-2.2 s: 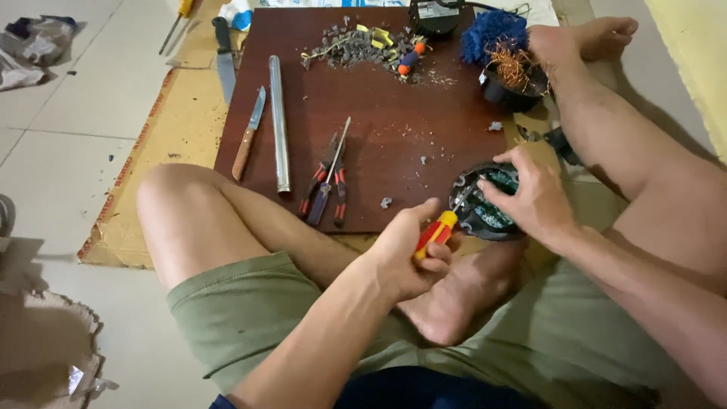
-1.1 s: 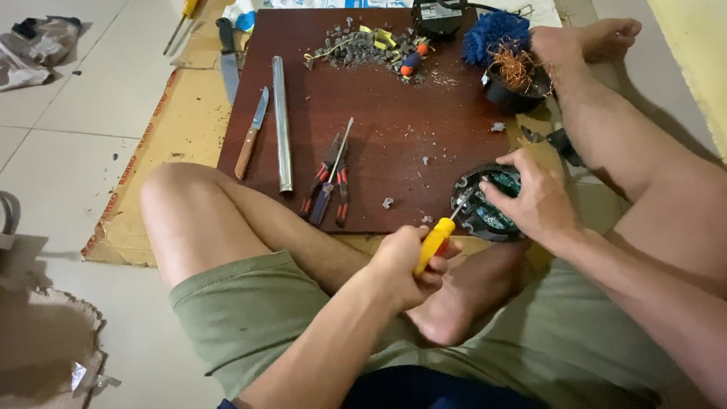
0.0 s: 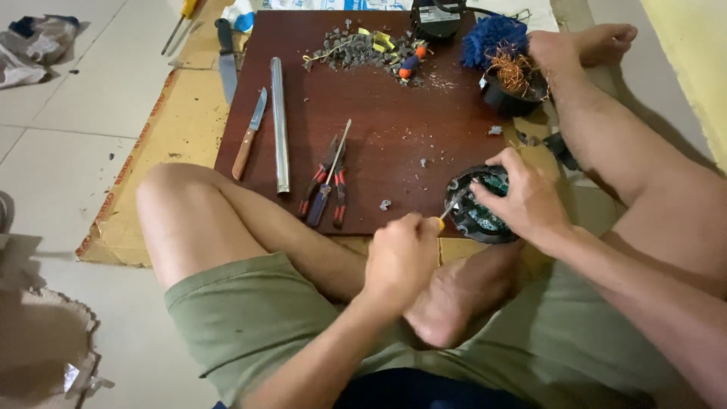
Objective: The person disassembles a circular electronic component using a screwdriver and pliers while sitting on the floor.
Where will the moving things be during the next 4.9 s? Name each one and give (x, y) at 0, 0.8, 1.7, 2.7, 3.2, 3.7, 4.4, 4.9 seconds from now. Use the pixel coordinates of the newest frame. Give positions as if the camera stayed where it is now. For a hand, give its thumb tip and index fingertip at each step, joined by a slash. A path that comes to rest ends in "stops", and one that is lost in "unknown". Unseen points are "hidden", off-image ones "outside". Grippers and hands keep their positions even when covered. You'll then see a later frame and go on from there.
yellow and red handled screwdriver: (437, 225) (436, 223) (429, 213) (429, 228) (437, 231) (434, 226) (446, 222) (430, 223)
left hand: (432, 223)/(425, 231) (429, 220)/(442, 231) (432, 225)/(415, 231) (429, 237)/(418, 232) (437, 234)/(428, 240) (422, 217)/(436, 233) (444, 212)/(441, 224) (422, 219)/(435, 231)

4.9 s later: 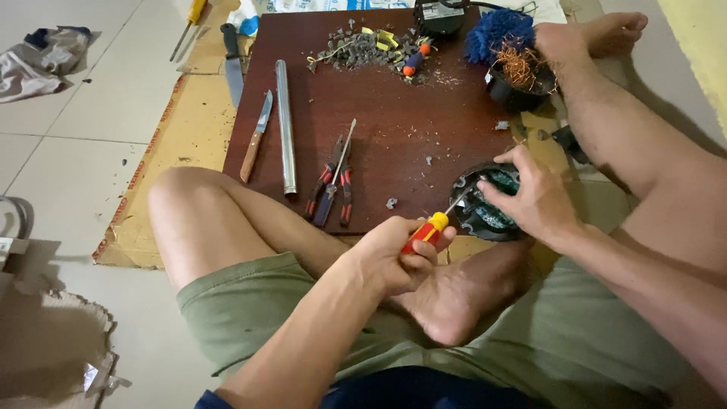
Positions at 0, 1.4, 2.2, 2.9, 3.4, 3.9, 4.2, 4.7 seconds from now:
yellow and red handled screwdriver: (437, 222) (440, 211) (451, 205) (440, 212) (439, 206) (443, 210) (434, 218) (413, 204)
round black housing with green circuit board: (490, 202) (491, 203) (496, 201) (493, 202) (493, 203) (489, 205) (487, 202) (466, 211)
left hand: (430, 218)/(443, 230) (452, 226)/(431, 217) (445, 222)/(438, 213) (431, 202)/(435, 226) (437, 210)/(428, 216) (440, 226)/(426, 221) (424, 211)/(439, 221) (403, 209)/(395, 215)
right hand: (481, 190)/(500, 164) (481, 188)/(503, 164) (480, 186)/(502, 161) (486, 185)/(505, 165) (476, 186)/(497, 163) (480, 186)/(500, 164) (477, 188)/(498, 164) (456, 192)/(472, 173)

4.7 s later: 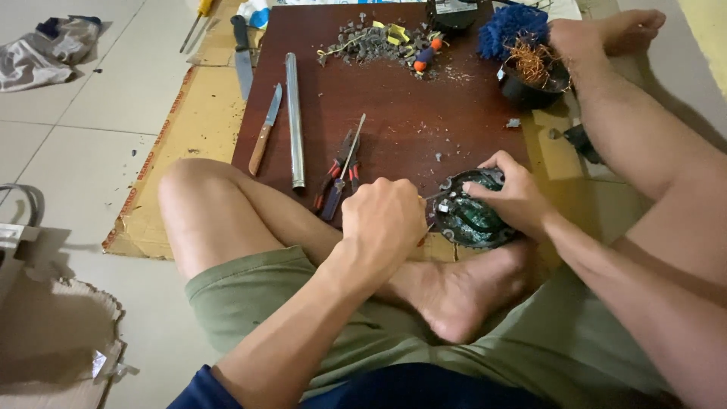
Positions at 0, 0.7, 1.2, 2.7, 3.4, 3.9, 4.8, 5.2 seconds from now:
yellow and red handled screwdriver: (423, 201) (399, 191) (393, 198) (423, 207) (425, 207) (424, 208) (425, 220) (421, 226)
left hand: (412, 206)/(404, 211) (396, 194)/(401, 194) (391, 193)/(397, 187) (415, 211)/(419, 213) (417, 212)/(420, 210) (418, 210)/(421, 212) (426, 229)/(409, 230) (429, 232)/(416, 227)

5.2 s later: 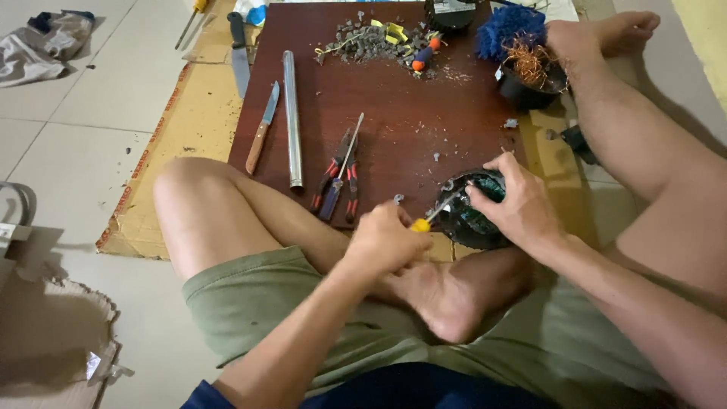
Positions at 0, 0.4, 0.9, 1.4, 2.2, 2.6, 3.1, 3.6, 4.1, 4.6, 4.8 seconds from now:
yellow and red handled screwdriver: (420, 226) (429, 226) (432, 226) (449, 217) hidden hidden hidden (413, 197) (400, 198) (391, 210) (373, 190)
left hand: (428, 233)/(415, 227) (427, 219)/(434, 232) (429, 226)/(425, 241) (438, 233)/(436, 240) (460, 224)/(462, 229) (472, 237)/(462, 211) (441, 177)/(447, 189) (421, 199)/(427, 202) (405, 203)/(419, 195) (395, 216)/(411, 199) (380, 196)/(384, 177)
right hand: (466, 192)/(487, 171) (466, 194)/(487, 172) (467, 192)/(487, 170) (473, 190)/(496, 172) (486, 181)/(511, 174) (485, 182)/(512, 175) (470, 186)/(490, 174) (467, 185)/(490, 174) (471, 189)/(492, 174) (471, 188)/(480, 169) (468, 191)/(467, 186)

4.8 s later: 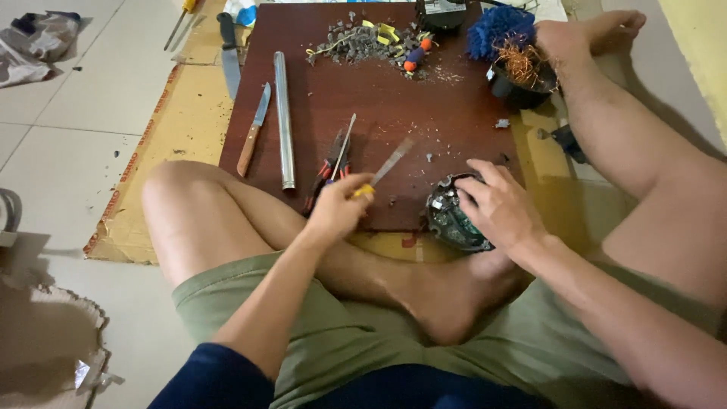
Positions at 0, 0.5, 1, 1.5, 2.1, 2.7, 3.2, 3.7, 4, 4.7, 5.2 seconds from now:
yellow and red handled screwdriver: (366, 191) (358, 182) (359, 183) (356, 181) (352, 180) (356, 180) (361, 189) (361, 180) (318, 152) (303, 153) (303, 153)
round black housing with green circuit board: (467, 212) (468, 212) (466, 211) (467, 211) (469, 211) (469, 211) (465, 212) (461, 213) (461, 210) (456, 206) (455, 202)
dark blue handled screwdriver: (335, 172) (335, 172) (335, 172) (335, 172) (335, 172) (335, 172) (335, 172) (335, 172) (335, 172) (388, 184) (427, 221)
left hand: (373, 197)/(377, 178) (358, 186)/(357, 170) (360, 187)/(360, 173) (356, 185)/(355, 170) (354, 185)/(353, 171) (360, 189)/(356, 172) (371, 200)/(362, 181) (368, 185)/(358, 171) (326, 171)/(319, 144) (381, 195)/(392, 186) (423, 255)/(426, 240)
right hand: (460, 191)/(460, 186) (459, 200)/(461, 189) (458, 196)/(458, 193) (460, 183)/(465, 176) (539, 107)/(539, 115) (483, 148)/(487, 159) (456, 198)/(464, 173) (454, 188)/(464, 176) (455, 188)/(464, 176) (453, 183)/(459, 165) (457, 180)/(465, 170)

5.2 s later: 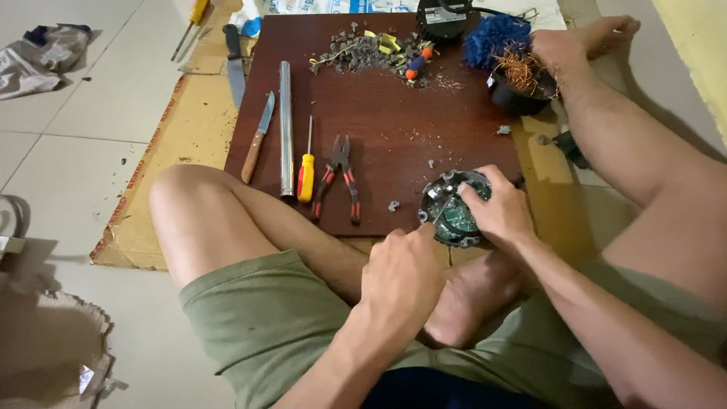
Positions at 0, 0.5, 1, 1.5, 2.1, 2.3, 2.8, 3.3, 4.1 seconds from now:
round black housing with green circuit board: (460, 209) (463, 201) (466, 202) (479, 198) (478, 192) (478, 191) (481, 191) (473, 199) (475, 204)
dark blue handled screwdriver: (432, 226) (434, 218) (423, 214) (413, 205) (425, 205) (428, 205) (413, 212) (424, 201) hidden
left hand: (428, 261)/(430, 247) (434, 250)/(439, 227) (416, 229)/(427, 225) (397, 210)/(412, 214) (424, 193)/(434, 201) (411, 200)/(421, 205) (410, 223)/(414, 215) (412, 214)/(419, 218) (437, 211)/(433, 218)
right hand: (461, 187)/(470, 177) (468, 182)/(479, 172) (466, 180)/(478, 171) (473, 177)/(477, 162) (466, 177)/(468, 159) (472, 173)/(476, 158) (473, 176)/(481, 164) (470, 180)/(475, 167) (465, 183)/(470, 171)

